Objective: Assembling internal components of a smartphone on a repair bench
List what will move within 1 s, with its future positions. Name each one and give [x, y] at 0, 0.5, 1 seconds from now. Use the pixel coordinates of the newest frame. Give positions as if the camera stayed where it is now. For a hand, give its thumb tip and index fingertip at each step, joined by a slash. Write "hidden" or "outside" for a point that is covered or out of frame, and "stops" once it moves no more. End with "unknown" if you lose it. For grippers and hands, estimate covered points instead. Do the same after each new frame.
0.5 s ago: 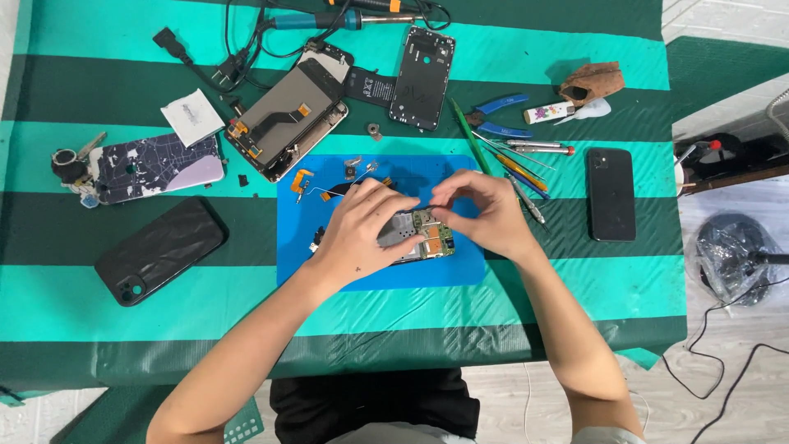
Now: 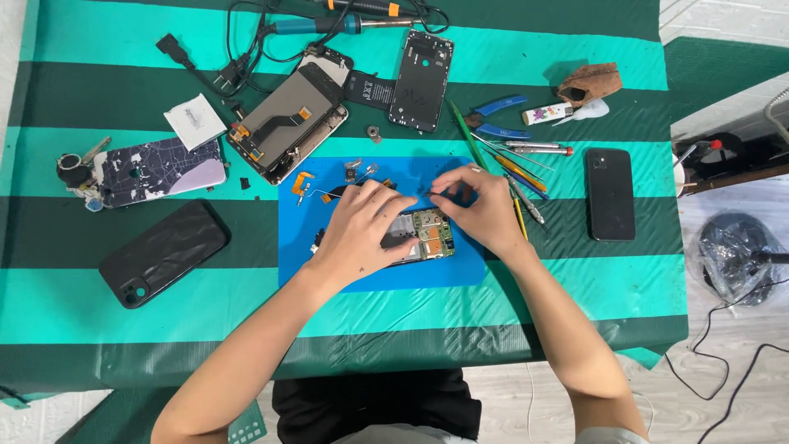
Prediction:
left hand: [416, 235]/[416, 203] [412, 230]/[413, 198] [380, 193]/[376, 184]
right hand: [437, 198]/[433, 186] [440, 190]/[434, 181] [469, 203]/[464, 205]

